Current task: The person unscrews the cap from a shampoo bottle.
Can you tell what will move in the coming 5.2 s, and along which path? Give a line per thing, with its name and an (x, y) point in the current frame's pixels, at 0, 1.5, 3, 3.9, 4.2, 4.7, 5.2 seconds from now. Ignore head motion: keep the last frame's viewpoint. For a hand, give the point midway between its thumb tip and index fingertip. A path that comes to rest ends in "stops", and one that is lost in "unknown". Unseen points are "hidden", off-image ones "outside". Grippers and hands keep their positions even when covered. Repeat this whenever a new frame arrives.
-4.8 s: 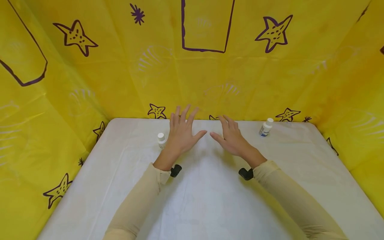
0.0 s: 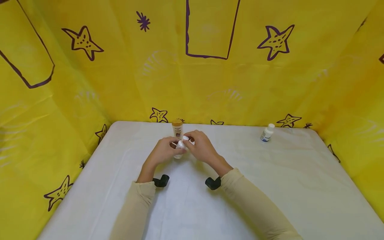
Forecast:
small white bottle: (180, 147) (219, 138) (220, 144) (219, 147) (217, 149) (218, 147) (221, 148)
white screw cap: (185, 139) (227, 133) (227, 140) (226, 141) (225, 142) (224, 141) (229, 142)
left hand: (183, 147) (221, 141) (222, 149) (221, 153) (220, 153) (220, 152) (224, 153)
right hand: (181, 140) (223, 131) (222, 141) (222, 143) (220, 143) (220, 140) (226, 143)

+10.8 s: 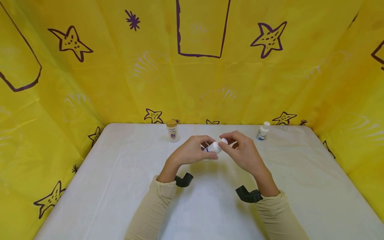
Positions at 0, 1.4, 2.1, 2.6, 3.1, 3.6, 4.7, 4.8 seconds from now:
small white bottle: (213, 148) (215, 149) (212, 144) (209, 136) (207, 126) (208, 121) (210, 127) (210, 127)
white screw cap: (223, 142) (226, 142) (227, 137) (227, 132) (230, 127) (224, 127) (221, 133) (221, 133)
left hand: (216, 153) (218, 153) (215, 148) (212, 138) (210, 127) (210, 120) (210, 126) (210, 127)
right hand: (219, 142) (220, 143) (224, 137) (225, 132) (227, 128) (223, 128) (219, 134) (219, 134)

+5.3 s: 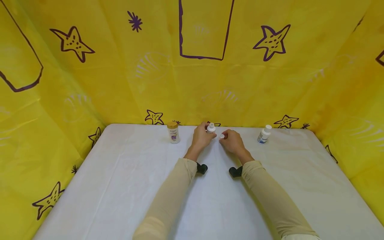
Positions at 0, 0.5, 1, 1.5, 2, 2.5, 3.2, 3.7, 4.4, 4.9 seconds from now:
left hand: (211, 130) (207, 130) (203, 124) (194, 119) (179, 119) (171, 120) (168, 125) (171, 131) (177, 136) (180, 133)
right hand: (220, 138) (221, 137) (222, 130) (216, 123) (201, 121) (185, 122) (173, 124) (170, 129) (172, 129) (178, 129)

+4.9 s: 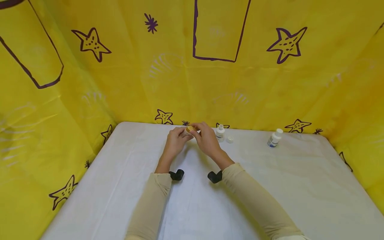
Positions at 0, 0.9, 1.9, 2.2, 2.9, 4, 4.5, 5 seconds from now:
bottle with orange cap: (187, 132) (209, 136) (228, 149) (231, 148) (234, 146) (231, 150) (231, 145) (232, 146)
left hand: (190, 133) (211, 142) (226, 157) (228, 155) (229, 152) stops
right hand: (188, 129) (209, 133) (225, 148) (230, 145) (232, 143) (233, 145) (234, 140) (230, 141)

